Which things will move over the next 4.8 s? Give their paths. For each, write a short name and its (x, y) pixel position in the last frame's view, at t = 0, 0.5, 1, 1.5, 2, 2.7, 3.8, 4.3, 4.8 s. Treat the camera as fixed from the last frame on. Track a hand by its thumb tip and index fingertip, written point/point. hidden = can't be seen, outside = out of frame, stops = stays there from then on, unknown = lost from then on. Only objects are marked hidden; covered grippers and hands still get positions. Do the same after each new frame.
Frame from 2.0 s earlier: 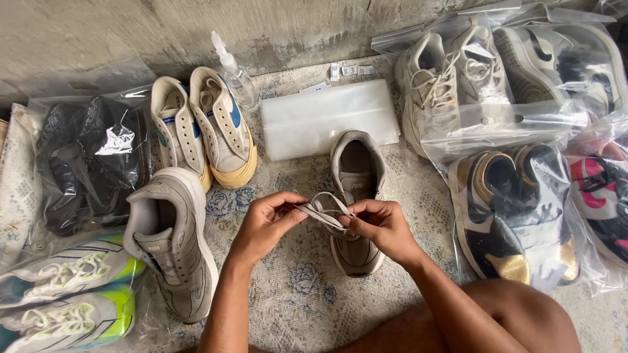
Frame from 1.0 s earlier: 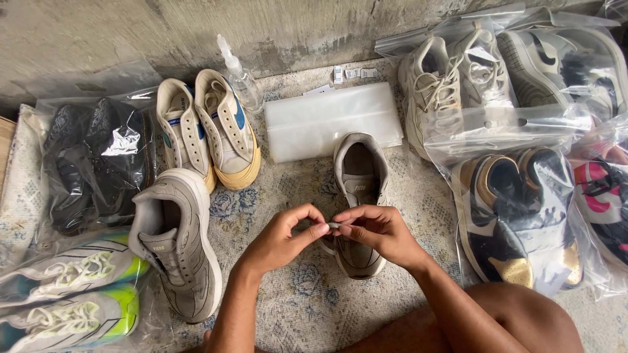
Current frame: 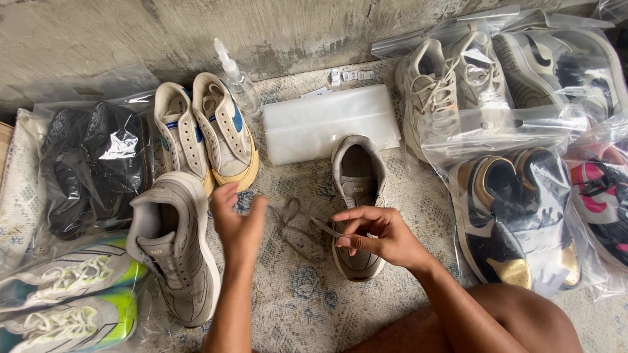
gray flat shoelace: (299, 226) (266, 225) (305, 212) (287, 215) (284, 212) (289, 216) (285, 203) (305, 213) (300, 210)
left hand: (262, 196)/(236, 181) (336, 229)/(339, 225) (273, 194)/(277, 186) (239, 188)/(226, 183) (333, 230)/(336, 237) (224, 184)/(235, 189) (313, 204)/(320, 208) (283, 190)/(290, 188) (260, 186)/(267, 181)
right hand: (344, 244)/(337, 219) (346, 232)/(342, 211) (341, 239)/(337, 222) (342, 242)/(337, 224) (344, 241)/(340, 221) (341, 243)/(336, 224) (341, 230)/(339, 215) (343, 238)/(338, 227) (380, 250)/(377, 250)

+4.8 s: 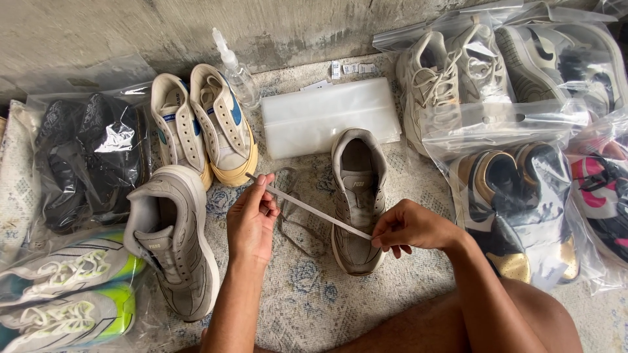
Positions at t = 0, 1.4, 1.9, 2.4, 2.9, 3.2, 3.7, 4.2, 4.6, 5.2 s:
gray flat shoelace: (299, 205) (279, 208) (279, 210) (279, 208) (275, 211) (272, 213) (271, 212) (284, 219) (282, 214) (276, 206)
left hand: (259, 180)/(266, 176) (357, 229)/(361, 229) (351, 228)/(355, 232) (342, 231)/(346, 234) (349, 233)/(350, 244) (345, 231)/(345, 240) (335, 218)/(334, 228) (339, 222)/(342, 226) (337, 198)/(341, 199) (336, 214)/(338, 217)
right hand: (380, 245)/(377, 245) (369, 232)/(362, 222) (370, 229)/(368, 230) (379, 219)/(378, 224) (371, 223)/(361, 222) (362, 231)/(362, 237) (364, 218)/(362, 222) (354, 225)/(349, 225) (351, 202)/(349, 198) (356, 212)/(354, 215)

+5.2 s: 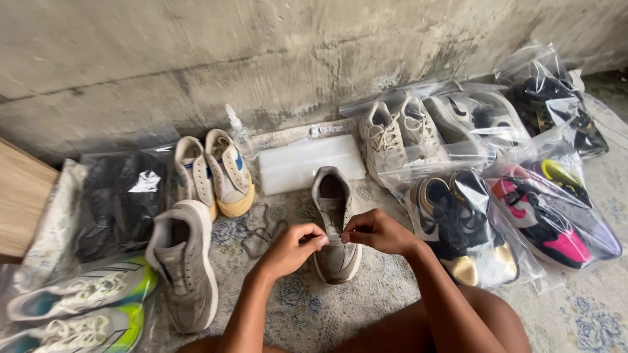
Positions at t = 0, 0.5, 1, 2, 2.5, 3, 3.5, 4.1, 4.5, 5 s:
gray flat shoelace: (261, 233) (260, 227) (255, 226) (255, 227) (256, 230) (261, 235) (341, 242) (345, 246) (336, 248) (352, 240)
left hand: (323, 241)/(327, 243) (329, 242)/(327, 245) (331, 243)/(330, 251) (326, 241)/(326, 247) (324, 245)/(326, 252) (326, 250)/(324, 257) (327, 248)/(327, 255) (326, 254)/(326, 259) (331, 253)/(330, 258) (317, 248)/(318, 255)
right hand: (345, 237)/(342, 241) (344, 244)/(342, 242) (364, 244)/(365, 250) (361, 238)/(358, 236) (357, 239)/(361, 242) (361, 240)/(364, 230) (360, 242)/(362, 246) (372, 240)/(378, 228) (346, 248)/(346, 252) (389, 235)/(395, 240)

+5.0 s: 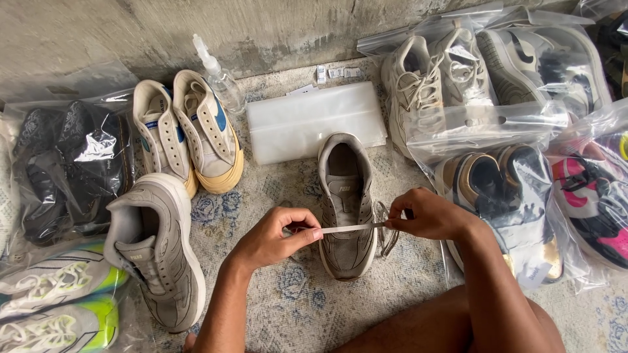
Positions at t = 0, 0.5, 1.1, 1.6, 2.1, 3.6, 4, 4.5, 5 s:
gray flat shoelace: (353, 227) (376, 228) (337, 233) (374, 226) (335, 235) (386, 229) (334, 228) (358, 217) (386, 236)
left hand: (319, 235)/(319, 241) (315, 232)/(316, 242) (330, 234)/(328, 248) (303, 229)/(305, 240) (328, 238)/(328, 244) (312, 232)/(315, 235) (322, 231)/(319, 230) (304, 213)/(308, 217) (299, 211)/(302, 208)
right hand: (390, 224)/(397, 229) (409, 219)/(413, 218) (350, 235)/(349, 239) (403, 224)/(404, 227) (342, 233)/(331, 223) (394, 201)/(393, 191) (347, 235)/(344, 238) (368, 222)/(369, 229) (366, 221)/(368, 228)

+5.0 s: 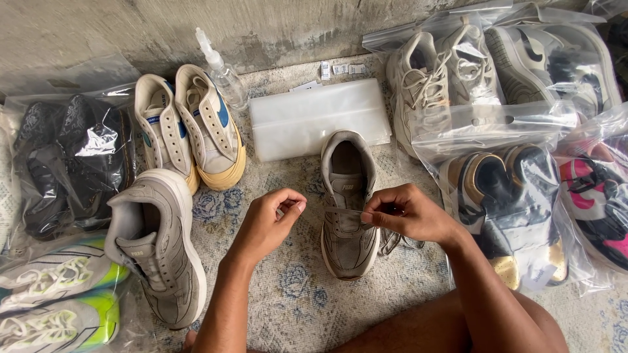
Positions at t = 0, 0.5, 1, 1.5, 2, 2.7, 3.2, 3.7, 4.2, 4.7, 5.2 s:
gray flat shoelace: (389, 235) (383, 242) (342, 209) (387, 256) (339, 235) (321, 221) (345, 228) (325, 221) (288, 220) (269, 220) (289, 225)
left hand: (301, 209)/(304, 206) (333, 214)/(337, 206) (291, 194)/(295, 185) (304, 205)/(316, 199) (334, 233)/(337, 233) (261, 213)/(259, 215) (339, 228)/(340, 215) (291, 215)/(294, 220) (248, 210)/(245, 217) (335, 235)/(339, 237) (261, 234)/(261, 237)
right hand: (368, 220)/(371, 227) (352, 220)/(352, 223) (356, 219)/(355, 228) (351, 232)/(349, 236) (346, 237)/(347, 240) (358, 231)/(360, 237) (352, 236)/(352, 239) (356, 232)/(358, 236) (358, 235)/(360, 237) (350, 238)/(351, 240) (361, 236)/(363, 238)

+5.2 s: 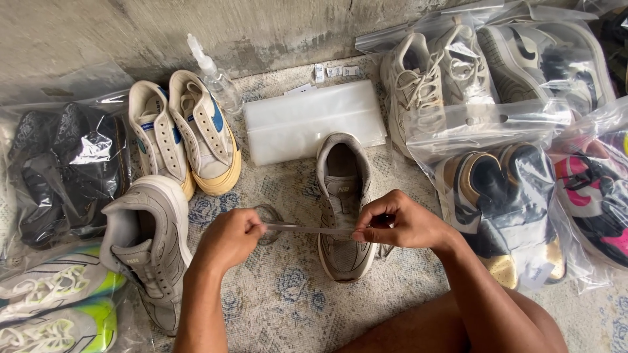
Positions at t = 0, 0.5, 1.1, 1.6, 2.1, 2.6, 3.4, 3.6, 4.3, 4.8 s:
gray flat shoelace: (285, 227) (262, 225) (280, 229) (258, 220) (321, 225) (282, 223) (259, 224) (256, 225) (261, 227) (264, 228)
left hand: (257, 235)/(258, 239) (335, 242)/(338, 241) (261, 243)/(266, 250) (321, 227)/(329, 211) (303, 229)/(306, 232) (261, 227)/(257, 234) (328, 227)/(328, 230) (330, 219)/(328, 226) (340, 215)/(327, 184) (351, 215)/(316, 190)
right hand: (357, 237)/(359, 239) (344, 241)/(344, 243) (351, 240)/(352, 242) (348, 237)/(349, 241) (349, 232)/(351, 235) (359, 226)/(359, 229) (358, 218)/(351, 203) (363, 203)/(360, 220) (374, 192)/(383, 196) (370, 203)/(392, 166)

